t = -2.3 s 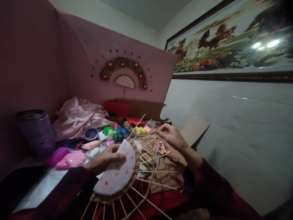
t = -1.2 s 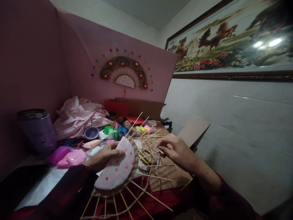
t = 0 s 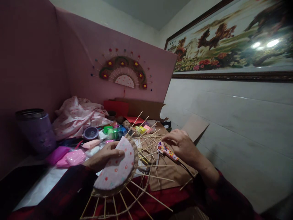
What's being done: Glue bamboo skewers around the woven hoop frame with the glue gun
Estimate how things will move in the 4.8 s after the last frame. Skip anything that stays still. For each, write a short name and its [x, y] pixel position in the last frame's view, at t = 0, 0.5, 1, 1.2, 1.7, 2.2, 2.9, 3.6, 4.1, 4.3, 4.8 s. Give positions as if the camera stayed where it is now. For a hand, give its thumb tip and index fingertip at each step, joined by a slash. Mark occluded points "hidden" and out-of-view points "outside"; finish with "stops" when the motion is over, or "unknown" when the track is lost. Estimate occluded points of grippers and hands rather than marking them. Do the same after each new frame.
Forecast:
right hand: [166, 142]/[162, 142] [170, 135]/[167, 136] [167, 137]/[166, 139] [167, 141]/[165, 143] [167, 152]/[164, 153] [164, 163]/[162, 168] [157, 147]/[151, 145] [153, 149]/[147, 146] [155, 148]/[147, 143] [173, 137]/[168, 135] [166, 149]/[168, 144]

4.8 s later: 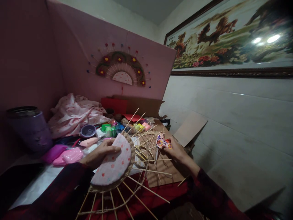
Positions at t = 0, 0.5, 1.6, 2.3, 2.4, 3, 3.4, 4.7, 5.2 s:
floral-patterned glue gun: [163, 142] [190, 128] [161, 139] [161, 139] [161, 139] [162, 139] [162, 139] hidden hidden
right hand: [165, 146]/[166, 141] [186, 129]/[186, 132] [160, 145]/[160, 154] stops

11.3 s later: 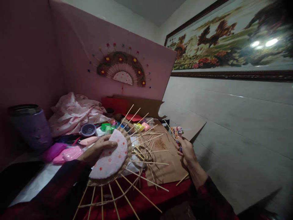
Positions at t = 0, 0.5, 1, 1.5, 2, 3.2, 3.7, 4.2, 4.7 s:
floral-patterned glue gun: [177, 134] [179, 141] [166, 145] stops
bamboo skewer: [171, 130] [158, 134] [148, 139] [148, 142] stops
right hand: [177, 135]/[176, 138] [179, 153]/[176, 157] [163, 154]/[164, 159] [161, 157]/[162, 159] [160, 157]/[163, 161] [162, 157]/[163, 161] [162, 156]/[166, 164] [162, 156]/[162, 161] [162, 156]/[164, 162]

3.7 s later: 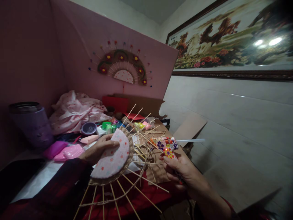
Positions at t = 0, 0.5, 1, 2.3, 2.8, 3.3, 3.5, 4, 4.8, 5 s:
floral-patterned glue gun: [168, 146] [168, 146] [169, 145] [170, 144] [188, 138] [167, 139] [166, 139] [163, 140] stops
bamboo skewer: [150, 142] [150, 141] [150, 140] [151, 138] [172, 127] hidden hidden hidden hidden hidden
right hand: [163, 155]/[167, 163] [163, 155]/[164, 160] [164, 155]/[165, 161] [167, 155]/[167, 160] [184, 146]/[184, 151] unknown

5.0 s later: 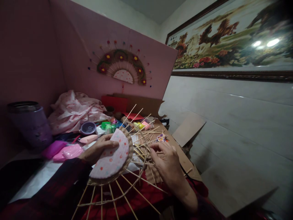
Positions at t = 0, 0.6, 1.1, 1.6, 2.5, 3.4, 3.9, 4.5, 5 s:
semicircular woven fan frame with skewer spokes: [114, 157] [114, 157] [114, 157] [112, 154] stops
braided jute twine: [146, 154] [146, 154] [146, 154] [141, 156] [141, 156] [141, 156] [141, 156] [141, 156] [140, 159]
left hand: [120, 144]/[123, 142] [119, 144]/[122, 141] [120, 144]/[122, 141] [117, 140]/[119, 138] stops
right hand: [151, 148]/[149, 150] [153, 151]/[149, 151] [152, 151]/[148, 151] [176, 142]/[173, 145] [172, 153]/[172, 151] [166, 149]/[165, 151] [165, 160]/[162, 161] [163, 165]/[163, 169] [150, 181]/[143, 179]

